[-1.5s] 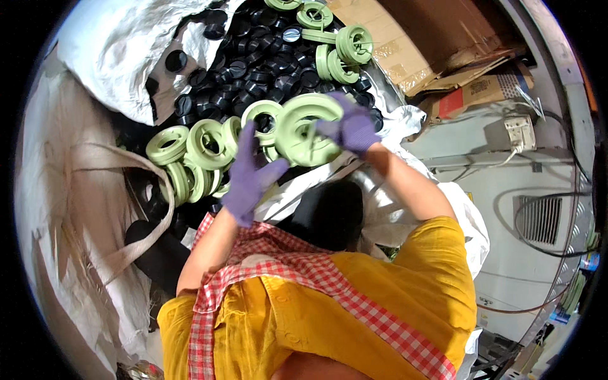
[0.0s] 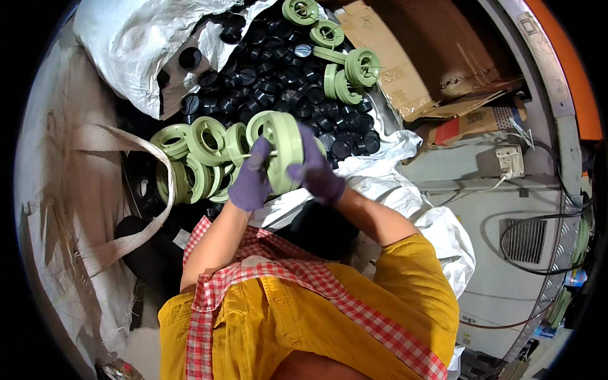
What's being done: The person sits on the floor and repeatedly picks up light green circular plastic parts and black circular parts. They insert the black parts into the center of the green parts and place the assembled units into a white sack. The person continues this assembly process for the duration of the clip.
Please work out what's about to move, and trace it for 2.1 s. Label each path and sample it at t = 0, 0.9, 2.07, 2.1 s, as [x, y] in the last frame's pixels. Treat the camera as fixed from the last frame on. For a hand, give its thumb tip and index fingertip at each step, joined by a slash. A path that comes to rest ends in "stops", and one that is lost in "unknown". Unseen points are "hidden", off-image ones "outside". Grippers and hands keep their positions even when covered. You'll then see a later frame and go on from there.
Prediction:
light green plastic ring: [283, 152] [268, 153] [267, 122] [259, 126]
left hand: [275, 151]/[279, 139] [262, 151]/[269, 144] [256, 134]/[262, 109] [250, 138]/[257, 113]
right hand: [290, 167]/[292, 119] [281, 179]/[279, 173] [332, 121]/[334, 118] [343, 115]/[337, 110]

